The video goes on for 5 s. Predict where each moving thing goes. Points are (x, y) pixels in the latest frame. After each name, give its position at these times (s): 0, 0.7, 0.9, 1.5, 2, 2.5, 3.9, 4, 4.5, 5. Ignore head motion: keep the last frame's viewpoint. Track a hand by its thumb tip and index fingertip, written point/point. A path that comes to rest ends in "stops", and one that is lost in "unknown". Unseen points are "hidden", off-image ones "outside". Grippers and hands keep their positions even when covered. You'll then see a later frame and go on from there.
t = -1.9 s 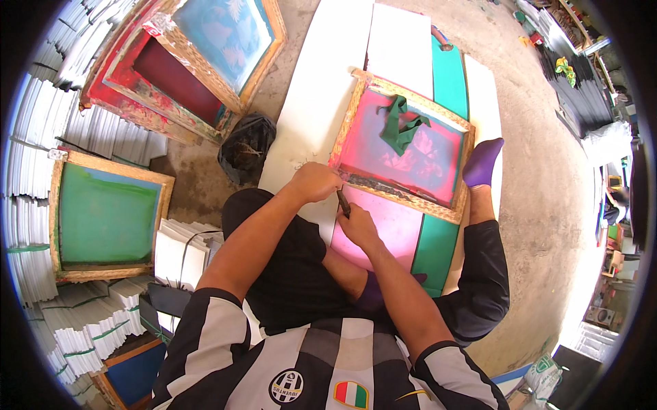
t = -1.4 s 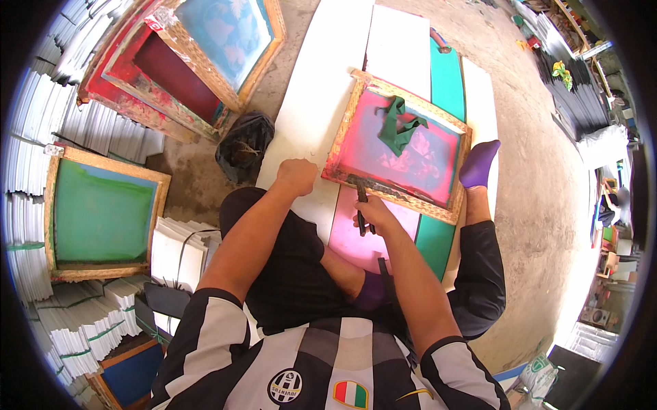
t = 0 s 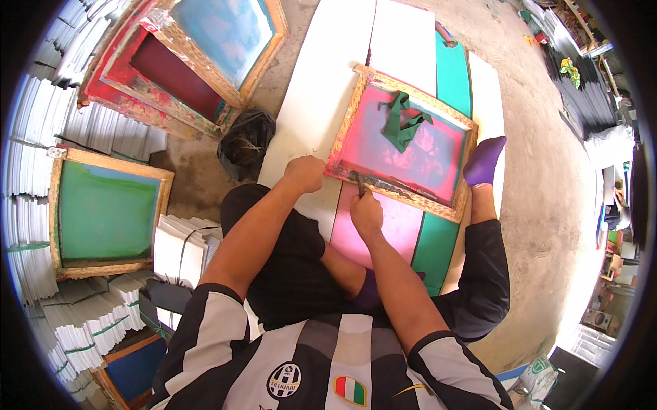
black pliers: (360, 188) (346, 196) (350, 203) (366, 195) (366, 191) (360, 190) (360, 191) (361, 191) (369, 202) (357, 187)
left hand: (314, 179)/(314, 176) (333, 183)/(332, 182) (333, 180)/(331, 179) (296, 174)/(297, 171) (320, 188)/(317, 175) (321, 188)/(314, 177) (301, 176)/(302, 172) (303, 180)/(303, 173) (317, 190)/(316, 178) (322, 191)/(320, 182)
right hand: (357, 196)/(364, 197) (342, 208)/(346, 206) (345, 210)/(340, 205) (360, 194)/(359, 194) (359, 197)/(362, 202) (356, 198)/(360, 202) (355, 198)/(358, 200) (356, 198)/(358, 201) (361, 194)/(361, 200) (355, 196)/(361, 198)

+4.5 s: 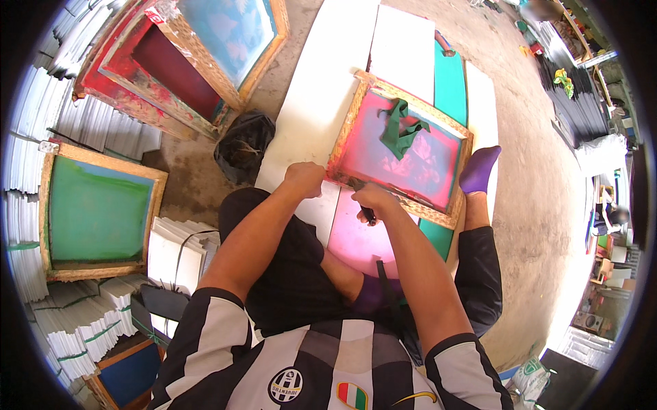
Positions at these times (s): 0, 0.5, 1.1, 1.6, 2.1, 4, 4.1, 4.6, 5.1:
black pliers: (366, 208) (355, 192) (341, 203) (353, 208) (355, 200) (350, 193) (350, 193) (340, 202) (352, 201)
left hand: (315, 195)/(314, 183) (320, 196)/(317, 186) (333, 188)/(334, 187) (302, 179)/(301, 177) (306, 185)/(304, 177) (319, 191)/(307, 181) (318, 191)/(307, 181) (333, 188)/(332, 185) (310, 177)/(306, 176)
right hand: (358, 199)/(359, 206) (353, 201)/(358, 203) (337, 213)/(339, 216) (345, 209)/(344, 211) (348, 202)/(350, 202) (347, 200)/(349, 204) (347, 200)/(349, 203) (336, 212)/(337, 216) (344, 204)/(345, 207)

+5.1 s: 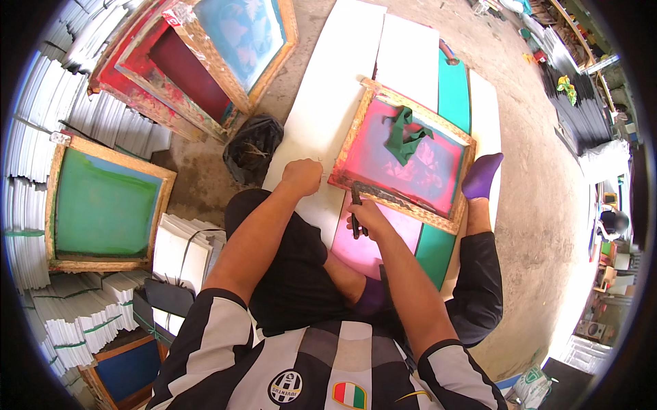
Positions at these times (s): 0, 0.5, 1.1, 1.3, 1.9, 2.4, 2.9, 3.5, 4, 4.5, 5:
black pliers: (356, 205) (359, 202) (356, 199) (353, 202) (357, 205) (355, 210) (355, 196) (339, 209) (340, 219) (362, 221) (364, 222)
left hand: (316, 180)/(313, 179) (307, 181)/(308, 178) (319, 186)/(320, 182) (329, 182)/(329, 179) (315, 181)/(314, 180) (307, 183)/(308, 180) (317, 188)/(318, 183) (332, 196)/(331, 191) (324, 195)/(322, 192) (337, 201)/(349, 185) (330, 207)/(344, 189)
right hand: (348, 208)/(350, 211) (353, 206)/(354, 210) (351, 201)/(354, 206) (348, 207)/(350, 210) (347, 207)/(346, 204) (347, 202)/(347, 204) (349, 195)/(348, 208) (331, 215)/(333, 220) (333, 219)/(330, 218) (356, 222)/(353, 215) (357, 227)/(355, 218)

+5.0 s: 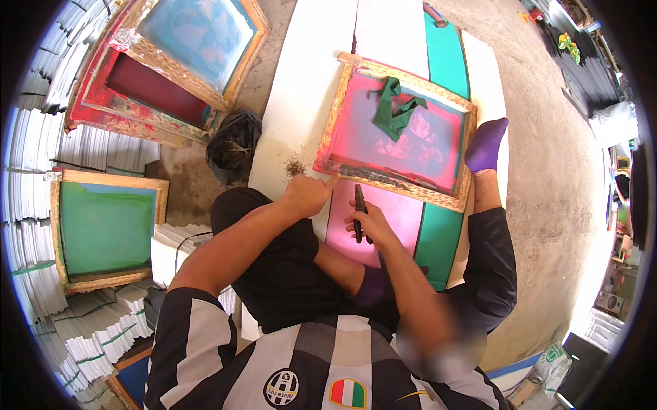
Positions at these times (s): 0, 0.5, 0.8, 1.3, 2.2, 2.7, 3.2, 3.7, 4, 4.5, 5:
black pliers: (360, 207) (361, 193) (360, 184) (362, 178) (359, 186) (357, 197) (364, 191) (355, 191) (351, 190) stops
left hand: (322, 195)/(336, 174) (326, 199)/(336, 170) (325, 197)/(338, 169) (332, 195)/(341, 171) (322, 200)/(321, 197) (325, 198)/(318, 191) (328, 195)/(322, 190) (324, 196)/(319, 191) (321, 191)/(314, 185) (321, 182)/(322, 174) (324, 181)/(338, 174)
right hand: (353, 213)/(351, 203) (356, 200)/(361, 206) (361, 197)/(371, 202) (369, 191)/(379, 192) (355, 194)/(361, 194) (349, 202)/(352, 207) (352, 192)/(358, 200) (347, 197)/(353, 198) stops

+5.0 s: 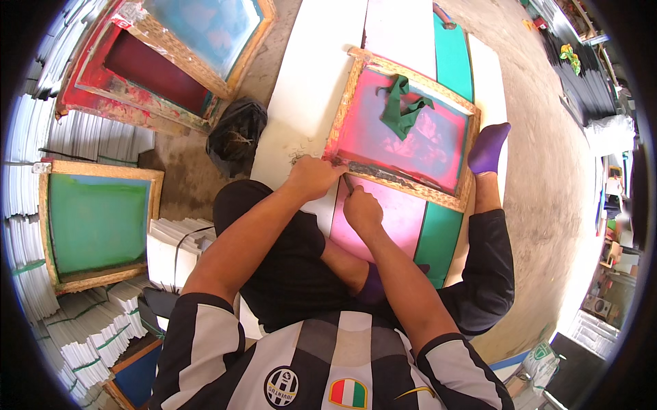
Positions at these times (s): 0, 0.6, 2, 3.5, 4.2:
black pliers: (349, 184) (351, 194) (369, 202) (370, 209) (376, 211)
wooden frame with pink screen: (402, 129) (402, 129) (412, 132) (422, 137) (423, 138)
left hand: (328, 176)/(342, 169) (324, 163)/(323, 152) (338, 176)/(335, 173) (343, 188)/(344, 177) (348, 184)/(339, 172)
right hand: (352, 196)/(358, 197) (341, 197)/(343, 205) (362, 201)/(363, 195) (361, 210)/(361, 213) (366, 211)/(368, 210)

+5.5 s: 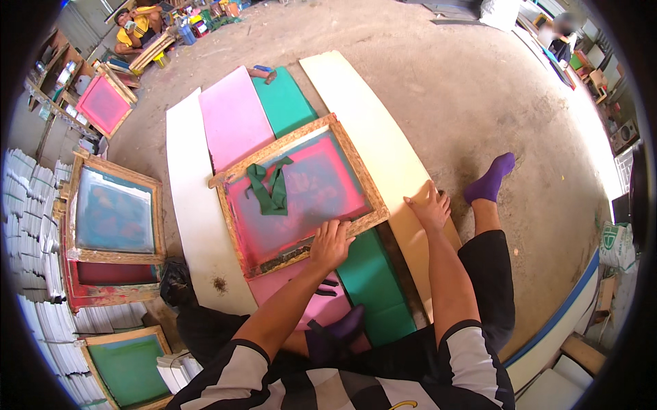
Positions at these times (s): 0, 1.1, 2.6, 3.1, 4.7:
black pliers: (322, 287) (322, 287) (304, 293) (282, 289) (280, 285)
long cream board: (387, 164) (338, 173) stops
left hand: (352, 239)/(347, 222) (262, 259)/(247, 249) (267, 274)/(263, 262) (267, 275)/(264, 269) (263, 284)/(263, 270)
right hand: (406, 201)/(432, 181) (372, 213)/(381, 196) (308, 299)/(313, 291) (282, 289)/(287, 290) (287, 292)/(286, 291)

